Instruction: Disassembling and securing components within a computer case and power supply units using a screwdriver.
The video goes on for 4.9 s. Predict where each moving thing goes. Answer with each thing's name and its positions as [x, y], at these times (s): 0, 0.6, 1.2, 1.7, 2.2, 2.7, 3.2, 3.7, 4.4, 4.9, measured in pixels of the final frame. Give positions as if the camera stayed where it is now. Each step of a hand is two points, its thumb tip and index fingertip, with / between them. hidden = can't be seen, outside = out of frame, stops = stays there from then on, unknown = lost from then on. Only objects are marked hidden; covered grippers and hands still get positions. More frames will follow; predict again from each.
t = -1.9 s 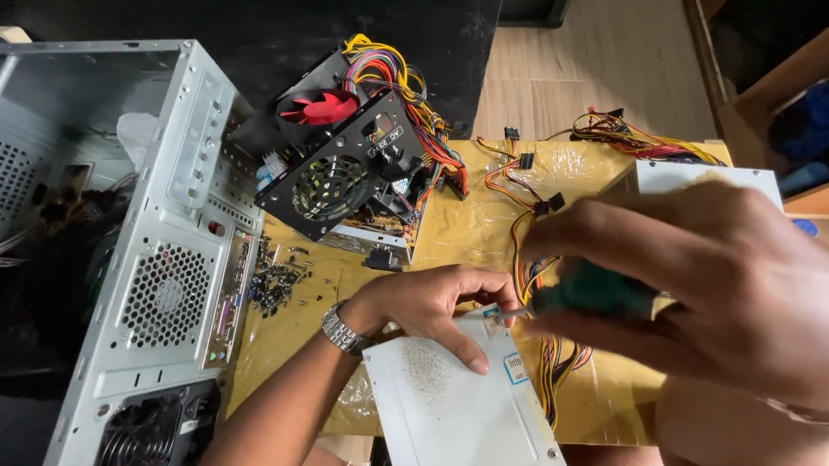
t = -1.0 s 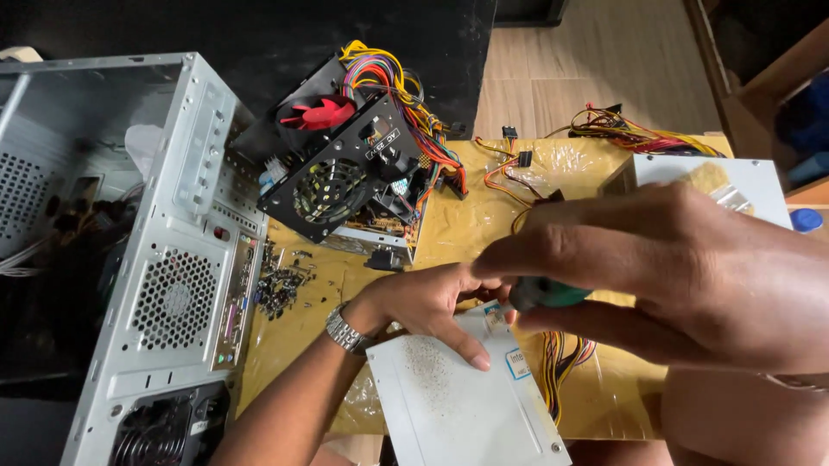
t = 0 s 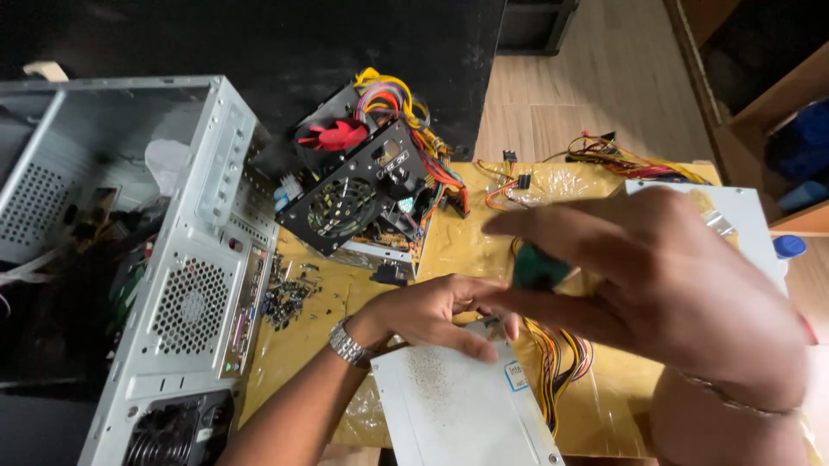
green-handled screwdriver: [531, 274] [540, 276] [531, 285] [529, 295] [531, 289] [521, 278] [681, 263] [698, 389] [669, 387] [667, 386]
grey power supply with stickers: [460, 408] [460, 407] [468, 406] [481, 398] [488, 396] [462, 404] [461, 371] [474, 370] [461, 373] [463, 364]
left hand: [490, 362]/[514, 331] [493, 344]/[502, 331] [492, 344]/[500, 331] [492, 351]/[505, 340] [491, 354]/[504, 345] [492, 346]/[499, 336] [499, 345]/[505, 340] [504, 356]/[504, 331] outside/[430, 406] outside/[432, 400]
right hand: [496, 300]/[509, 236] [515, 309]/[523, 243] [524, 324]/[494, 270] [537, 334]/[480, 240] [527, 328]/[489, 244] [503, 318]/[496, 246] [656, 293]/[763, 239] [698, 417]/[727, 403] [675, 399]/[687, 401] [747, 321]/[819, 279]

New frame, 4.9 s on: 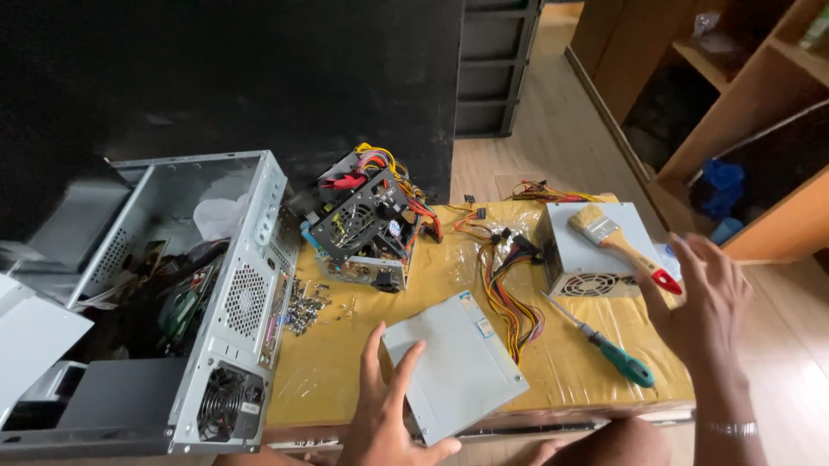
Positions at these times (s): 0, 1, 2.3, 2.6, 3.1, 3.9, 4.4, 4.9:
grey power supply with stickers: [453, 366] [425, 155] [584, 205] [591, 205] [619, 205] stops
paintbrush with red-tipped handle: [622, 245] [592, 306] [593, 323] [593, 324] [590, 315] [550, 320] stops
left hand: [453, 443]/[421, 345] [543, 185]/[494, 51] [669, 175]/[586, 150] [666, 172]/[597, 135] [495, 322]/[509, 299] [485, 372]/[480, 370] [496, 367]/[487, 373] [497, 365]/[489, 368]
right hand: [640, 276]/[671, 237] [622, 326]/[624, 315] [618, 339]/[627, 325] [617, 342]/[627, 327] [603, 330]/[611, 322] [544, 345]/[534, 348] [544, 345]/[536, 346] [535, 342]/[541, 353]

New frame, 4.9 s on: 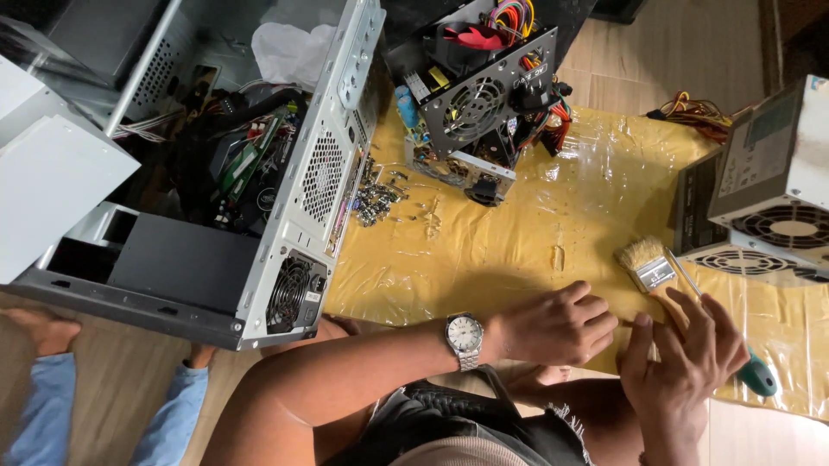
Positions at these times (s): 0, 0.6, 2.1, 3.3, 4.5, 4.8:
open black power supply: [484, 84] [484, 84] [660, 24] [550, 304] [556, 311] [558, 316]
red cooling fan with black frame: [477, 38] [477, 38] outside [566, 310] [630, 327] [642, 329]
left hand: [594, 325]/[582, 325] [607, 330]/[602, 327] [630, 102]/[715, 38] [584, 396]/[588, 353] [514, 328]/[521, 275] [504, 311]/[523, 275]
right hand: [647, 313]/[646, 325] [651, 316]/[648, 322] [669, 338]/[666, 340] [596, 325]/[600, 323] [636, 343]/[636, 318] [624, 341]/[639, 310]

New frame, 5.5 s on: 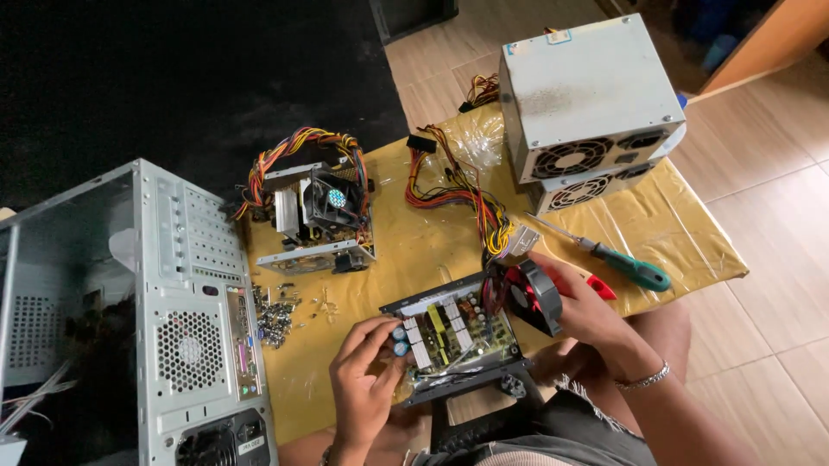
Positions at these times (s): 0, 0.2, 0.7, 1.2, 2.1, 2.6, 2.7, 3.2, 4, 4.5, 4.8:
open black power supply: [451, 339] [449, 342] [443, 329] [441, 329] [446, 320] [460, 310] stops
red cooling fan with black frame: [531, 295] [525, 300] [525, 303] [528, 304] [459, 295] [455, 321] [451, 325] [451, 338] [463, 342] stops
black AC power socket: [513, 386] [513, 386] [513, 386] [513, 386] [513, 386] [513, 386] [513, 386] [513, 386] [513, 386] [513, 386] [545, 363]
left hand: [408, 359]/[402, 322] [404, 358]/[402, 320] [402, 337]/[398, 303] [403, 329]/[397, 298] [436, 399]/[426, 361] [471, 418]/[426, 325] [483, 410]/[439, 327] [433, 381]/[439, 345] [430, 375]/[437, 343] [475, 374]/[468, 338] [464, 363]/[468, 330]
right hand: [523, 296]/[503, 269] [523, 291]/[503, 266] [523, 292]/[504, 273] [522, 291]/[512, 282] [470, 310]/[473, 279] [470, 339]/[462, 293] [471, 335]/[451, 294] [503, 354]/[475, 322] [504, 349]/[489, 338] [533, 379]/[556, 349] [553, 368]/[550, 350]

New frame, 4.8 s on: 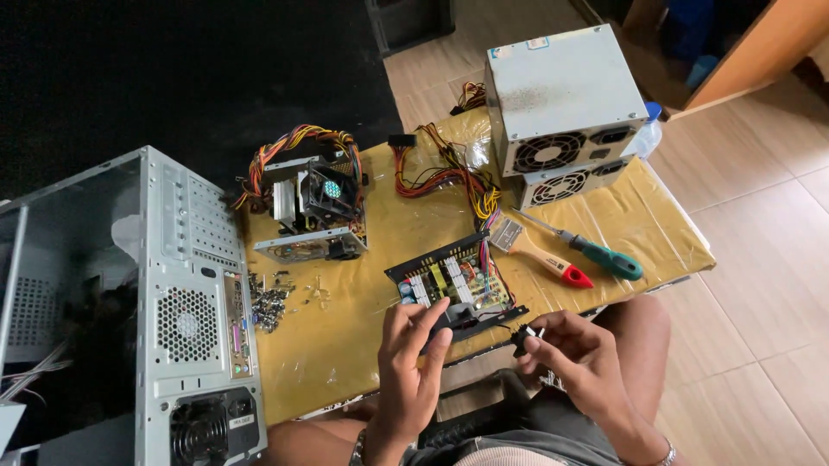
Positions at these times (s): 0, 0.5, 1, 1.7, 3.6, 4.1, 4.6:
green-handled screwdriver: [586, 247] [586, 247] [586, 247] [586, 247] hidden hidden [622, 294]
red cooling fan with black frame: [447, 318] [429, 312] [443, 317] [453, 326] [452, 301] stops
black AC power socket: [525, 340] [525, 345] [512, 335] [509, 330] [512, 296] stops
left hand: [447, 333]/[451, 303] [415, 311]/[418, 284] [435, 314]/[439, 290] [451, 346]/[449, 312] [277, 347]/[257, 336] [283, 337]/[272, 324] [270, 311]/[276, 318]

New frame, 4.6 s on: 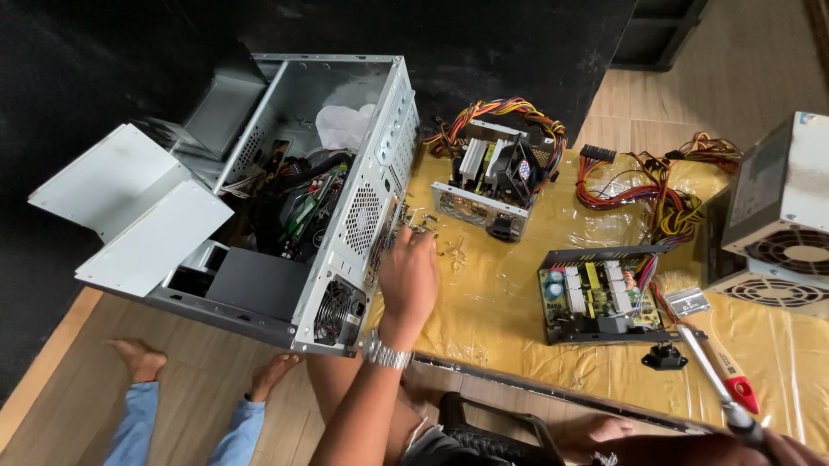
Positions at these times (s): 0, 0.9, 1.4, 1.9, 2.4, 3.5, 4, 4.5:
green-handled screwdriver: [738, 417] [632, 439] [649, 440] [645, 455] outside [742, 400] [722, 397] [694, 420]
open black power supply: [602, 295] [602, 295] [602, 295] [602, 295] [620, 281] [620, 263] [618, 259] [623, 265]
red cooling fan with black frame: [604, 326] [604, 326] [604, 326] [604, 326] hidden [620, 295] hidden hidden
left hand: [424, 237]/[423, 246] [518, 296]/[527, 280] [568, 331]/[577, 332] [588, 355]/[595, 344] [664, 344]/[674, 309] [663, 282]/[668, 267] [663, 295]/[668, 277] [664, 317]/[675, 297]
right hand: [747, 438]/[757, 432] [623, 461]/[639, 424] [640, 458]/[663, 429] outside/[638, 449] outside [735, 431]/[774, 416] [715, 427]/[747, 408] [691, 439]/[693, 426]

